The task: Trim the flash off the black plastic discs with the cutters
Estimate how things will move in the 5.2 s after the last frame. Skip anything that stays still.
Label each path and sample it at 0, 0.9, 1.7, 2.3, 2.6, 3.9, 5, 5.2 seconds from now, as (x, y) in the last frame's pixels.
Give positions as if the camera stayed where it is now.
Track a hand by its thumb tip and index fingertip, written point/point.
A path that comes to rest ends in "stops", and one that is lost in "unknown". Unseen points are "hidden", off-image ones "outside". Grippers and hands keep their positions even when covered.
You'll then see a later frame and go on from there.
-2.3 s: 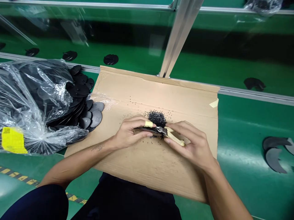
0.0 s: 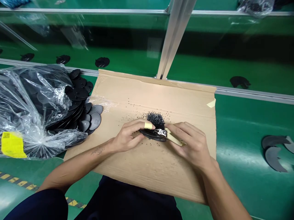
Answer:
yellow-handled cutters: (169, 136) (171, 134) (186, 142) (200, 119) (203, 126) (201, 120) stops
black plastic disc: (153, 134) (154, 135) (159, 135) (148, 55) (142, 70) (120, 60) stops
black plastic disc: hidden hidden hidden hidden hidden (97, 116) (166, 111) (166, 109)
curved black plastic piece: (240, 81) (240, 81) (240, 81) (240, 81) (240, 81) (242, 94) (173, 104) (173, 104)
left hand: (146, 131)/(155, 128) (148, 134)/(156, 129) (153, 124)/(163, 129) (148, 56)/(148, 54) (144, 66)/(141, 62) (103, 118)/(101, 115) (168, 104)/(180, 89) (168, 104)/(178, 91)
right hand: (167, 133)/(163, 125) (171, 132)/(165, 126) (170, 131)/(171, 129) (188, 116)/(190, 111) (188, 123)/(190, 117) (261, 84)/(241, 88) (173, 110)/(171, 116) (176, 104)/(173, 111)

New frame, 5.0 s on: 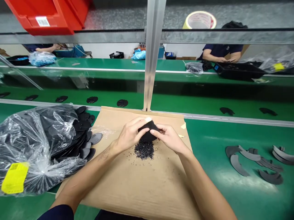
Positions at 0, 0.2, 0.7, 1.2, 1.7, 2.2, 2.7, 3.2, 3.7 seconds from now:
yellow-handled cutters: (179, 136) (179, 136) (179, 136) (179, 136) (179, 136) (179, 136) (179, 136) (167, 139) (155, 149)
black plastic disc: (146, 131) (146, 130) (148, 130) (144, 127) (145, 131) (147, 131) (147, 131) (137, 140) (139, 147)
curved black plastic piece: (153, 127) (153, 127) (154, 127) (153, 128) (151, 133) (153, 133) (154, 133) (142, 139) (145, 148)
left hand: (147, 127)/(152, 119) (147, 127)/(152, 119) (148, 127)/(154, 118) (149, 126)/(149, 123) (148, 131)/(150, 124) (148, 131)/(150, 126) (150, 132)/(151, 124) (140, 138)/(141, 134) (142, 148)/(144, 143)
right hand: (149, 130)/(150, 135) (150, 127)/(151, 132) (149, 126)/(151, 130) (150, 126)/(148, 127) (151, 131)/(144, 128) (152, 130)/(145, 129) (150, 129)/(145, 128) (166, 143)/(166, 135) (150, 152)/(149, 143)

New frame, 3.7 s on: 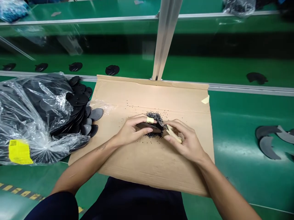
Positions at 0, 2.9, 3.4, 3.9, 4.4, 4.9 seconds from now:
yellow-handled cutters: (171, 131) hidden (170, 134) (169, 136) (172, 138) (187, 122)
black plastic disc: (150, 127) (154, 132) (154, 134) (155, 135) (156, 138) (143, 100)
left hand: (154, 128)/(156, 122) (148, 126)/(157, 124) (154, 134)/(159, 129) (154, 136)/(159, 131) (155, 137)/(160, 132) (141, 97)/(143, 98)

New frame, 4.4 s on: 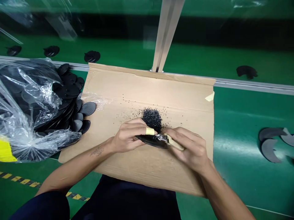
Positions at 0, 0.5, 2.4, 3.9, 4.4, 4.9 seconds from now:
yellow-handled cutters: (170, 141) (191, 122) (186, 121) stops
black plastic disc: (152, 141) (140, 96) (108, 58) stops
black plastic disc: (88, 109) (88, 109) (92, 104) (147, 128) hidden hidden
curved black plastic piece: (247, 71) (247, 71) (250, 44) (160, 114) (165, 118) (164, 122)
left hand: (152, 138)/(157, 133) (138, 91)/(141, 93) (92, 105)/(92, 100) (151, 119)/(147, 121) unknown
right hand: (167, 136)/(162, 132) (180, 124)/(181, 115) (243, 56)/(252, 49) (159, 121)/(159, 119) (163, 115)/(170, 114) unknown

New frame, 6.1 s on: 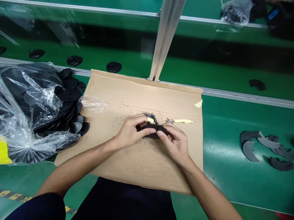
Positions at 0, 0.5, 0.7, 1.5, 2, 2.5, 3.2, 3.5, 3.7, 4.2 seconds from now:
yellow-handled cutters: (178, 122) (178, 122) (178, 122) (177, 126) (161, 134) (162, 134) (164, 136) (168, 135) (166, 144) (169, 136)
black plastic disc: (151, 130) (152, 135) (153, 137) (142, 129) (145, 133) (145, 135) (146, 137) (141, 133) (149, 138) (151, 139)
curved black plastic piece: (159, 129) (158, 136) (158, 137) hidden hidden hidden hidden hidden hidden hidden
left hand: (156, 129)/(153, 124) (155, 135)/(160, 129) (155, 137)/(158, 133) (150, 132)/(151, 124) (147, 135)/(152, 128) (148, 136)/(153, 130) (145, 134)/(152, 132) (147, 135)/(148, 129) (148, 138)/(149, 136) (146, 136)/(153, 131)
right hand: (157, 130)/(155, 130) (157, 134)/(153, 130) (157, 136)/(152, 131) (175, 129)/(172, 119) (157, 139)/(157, 128) (158, 139)/(156, 128) (160, 137)/(160, 130) (159, 140)/(161, 130) (160, 141)/(157, 138) (165, 136)/(163, 130)

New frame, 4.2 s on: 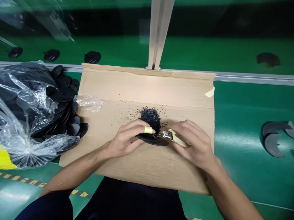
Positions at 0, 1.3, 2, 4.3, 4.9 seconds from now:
yellow-handled cutters: (174, 137) (169, 136) (187, 145) (202, 140) (202, 140)
black plastic disc: (153, 139) (152, 139) (159, 140) (100, 58) (100, 58)
black plastic disc: hidden hidden hidden (121, 94) (140, 113)
curved black plastic piece: (268, 59) (268, 59) (268, 59) hidden (160, 125)
left hand: (147, 136)/(154, 131) (151, 140)/(156, 132) (160, 129)/(164, 132) (114, 97)/(119, 87) (143, 117)/(143, 106)
right hand: (169, 135)/(166, 128) (169, 131)/(164, 127) (175, 138)/(174, 139) unknown

